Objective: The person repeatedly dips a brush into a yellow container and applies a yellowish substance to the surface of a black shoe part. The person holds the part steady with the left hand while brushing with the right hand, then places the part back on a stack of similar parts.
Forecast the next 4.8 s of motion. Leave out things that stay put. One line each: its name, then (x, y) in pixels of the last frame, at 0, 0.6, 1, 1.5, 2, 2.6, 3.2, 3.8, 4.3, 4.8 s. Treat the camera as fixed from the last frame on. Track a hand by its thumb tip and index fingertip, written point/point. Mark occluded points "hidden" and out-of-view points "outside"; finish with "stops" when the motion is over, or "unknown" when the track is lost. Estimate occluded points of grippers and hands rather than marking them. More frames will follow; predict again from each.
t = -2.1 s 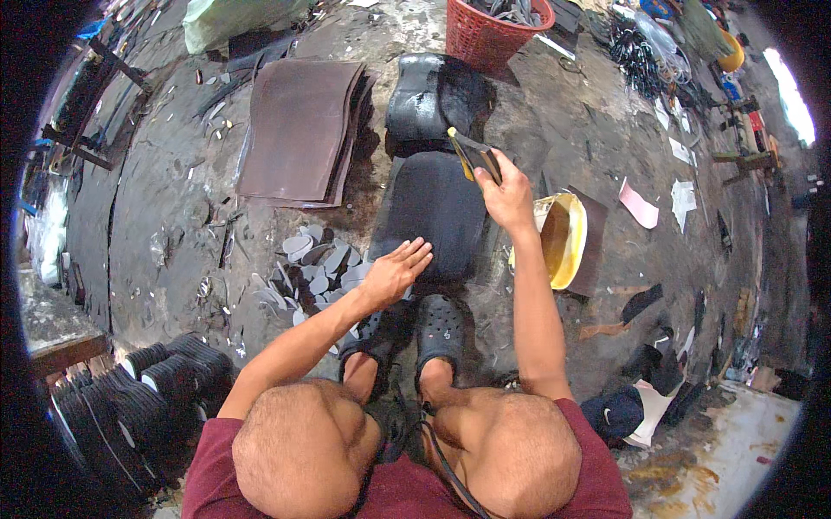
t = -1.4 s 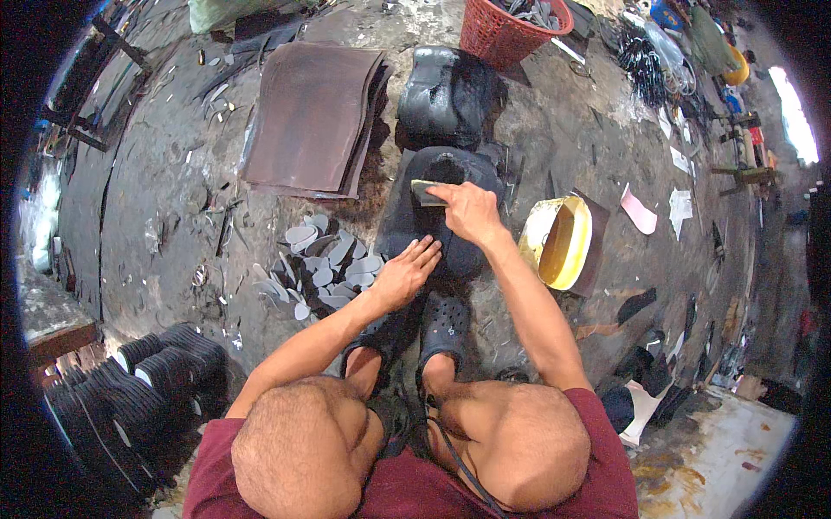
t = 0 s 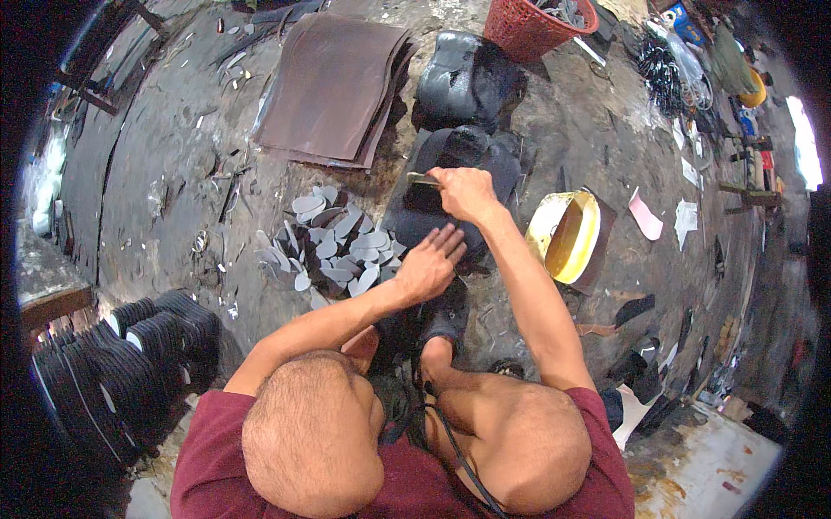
flat dark glue brush: (426, 180) (413, 254) (461, 163) (437, 239) (449, 234) (559, 199) (565, 196) (488, 136) (514, 158) (400, 179)
black shoe part sheet: (456, 196) (456, 196) (456, 196) (456, 196) (456, 196) (464, 189) (471, 76) stops
left hand: (449, 275)/(463, 241) (448, 329)/(471, 316) (455, 276)/(465, 239) (394, 271)/(402, 254) (389, 220)/(397, 205) (440, 206)/(437, 191) (445, 91)/(446, 86) (415, 251)/(434, 228) (419, 249)/(443, 226) (418, 256)/(439, 232)
right hand: (445, 186)/(434, 177) (441, 262)/(422, 248) (471, 178)/(471, 159) (446, 256)/(432, 239) (468, 251)/(464, 232) (553, 205)/(561, 198) (561, 202)/(568, 194) (497, 155)/(499, 135) (510, 173)/(520, 164) (423, 182)/(403, 175)

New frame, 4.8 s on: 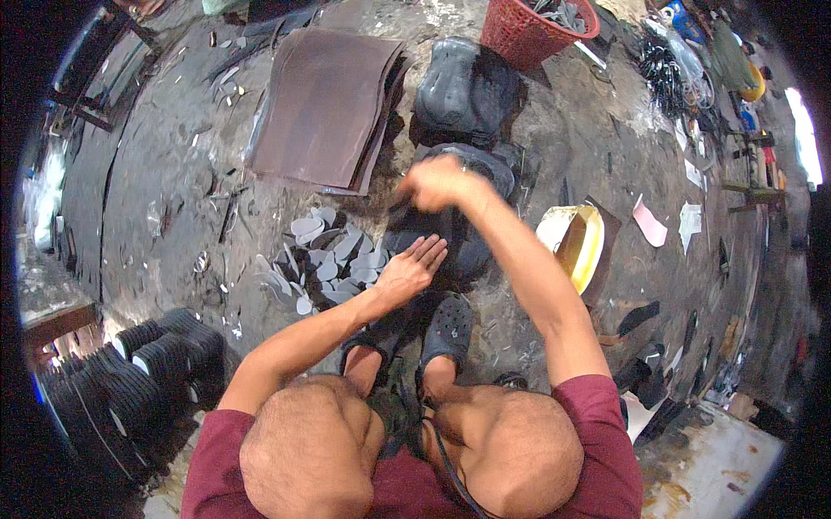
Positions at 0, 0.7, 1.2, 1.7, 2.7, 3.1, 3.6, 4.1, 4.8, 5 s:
flat dark glue brush: (401, 197) (401, 239) (515, 176) (469, 172) (479, 234) (483, 222) (476, 165) (438, 260) (566, 236) (567, 243)
black shoe part sheet: (451, 213) (451, 213) (451, 213) (451, 213) (451, 213) (451, 213) (451, 213) (451, 213) (466, 199) (463, 197)
left hand: (422, 275)/(443, 250) (453, 315)/(468, 298) (467, 280)/(489, 257) (457, 269)/(470, 251) (435, 263)/(459, 249) (420, 264)/(438, 242) (431, 289)/(457, 247) (385, 254)/(390, 234) (449, 214)/(428, 208) (458, 200)/(448, 200)
right hand: (425, 201)/(405, 193) (421, 247)/(412, 233) (519, 193)/(525, 173) (484, 174)/(458, 174) (492, 245)/(485, 229) (493, 242)/(501, 218) (487, 178)/(480, 163) (441, 276)/(427, 256) (558, 247)/(568, 236) (570, 251)/(582, 240)

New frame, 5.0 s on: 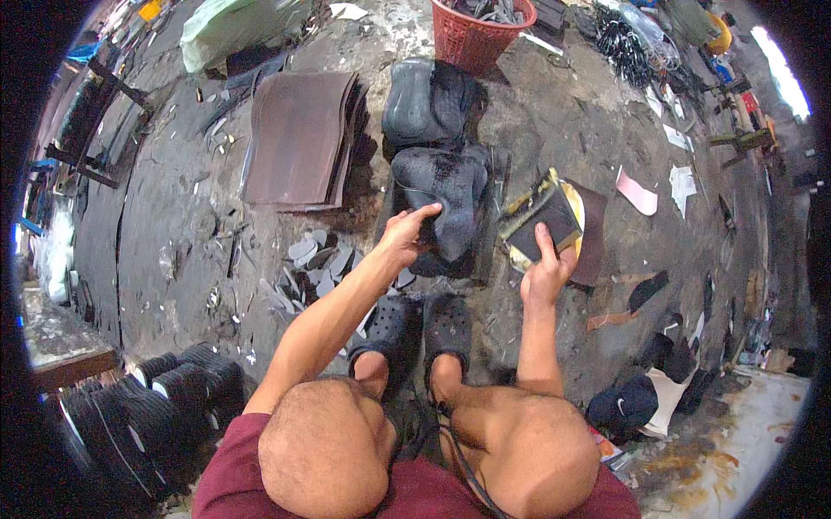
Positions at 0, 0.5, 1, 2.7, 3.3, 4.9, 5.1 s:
flat dark glue brush: (540, 221) (571, 222) (604, 229) (463, 175) (437, 153) (465, 186) (488, 193)
black shoe part sheet: (439, 201) (442, 84) (430, 101) stops
left hand: (435, 205)/(428, 207) (431, 88)/(432, 89) (419, 181)/(411, 170) (420, 285)/(433, 264) (423, 273)/(438, 251) (441, 289)/(454, 272) (442, 282)/(456, 264)
right hand: (544, 227)/(555, 215) (576, 231)/(589, 221) (604, 236)/(625, 233) (455, 184)/(467, 164) (435, 171)/(424, 159) (480, 184)/(460, 186) (511, 194)/(488, 188)

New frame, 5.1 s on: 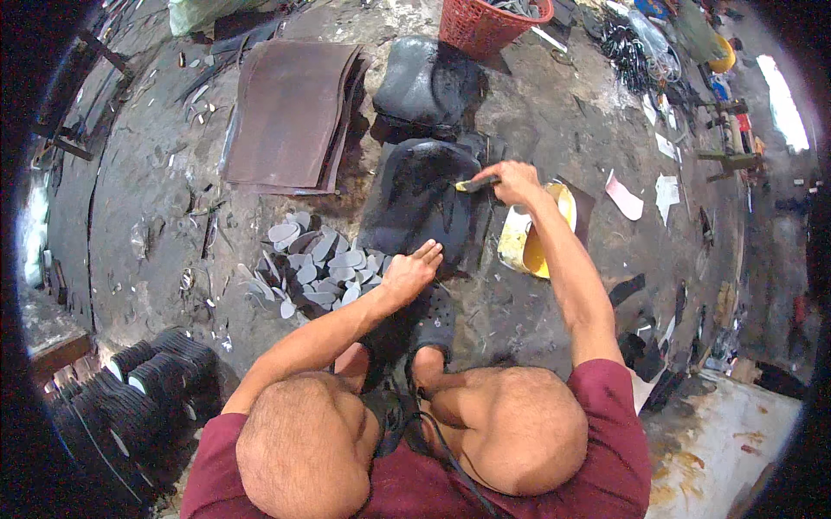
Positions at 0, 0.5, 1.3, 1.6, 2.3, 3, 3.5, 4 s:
flat dark glue brush: (476, 184) (440, 194) (463, 198) (440, 216) (388, 199) (412, 253) (419, 266) (459, 242)
black shoe part sheet: (422, 202) (422, 202) (422, 202) (422, 202) (422, 202) (422, 202) (429, 192) (475, 79)
left hand: (423, 271)/(438, 254) (420, 264)/(436, 241) (408, 255)/(433, 231) (391, 242)/(400, 223) (361, 235)/(362, 216) (360, 236)/(366, 215) (405, 223)/(384, 202) (430, 114)/(418, 90)
right hand: (499, 187)/(476, 178) (447, 205)/(435, 190) (468, 205)/(475, 182) (452, 227)/(446, 210) (412, 215)/(389, 197) (422, 269)/(397, 252) (430, 284)/(406, 268) (474, 270)/(468, 240)

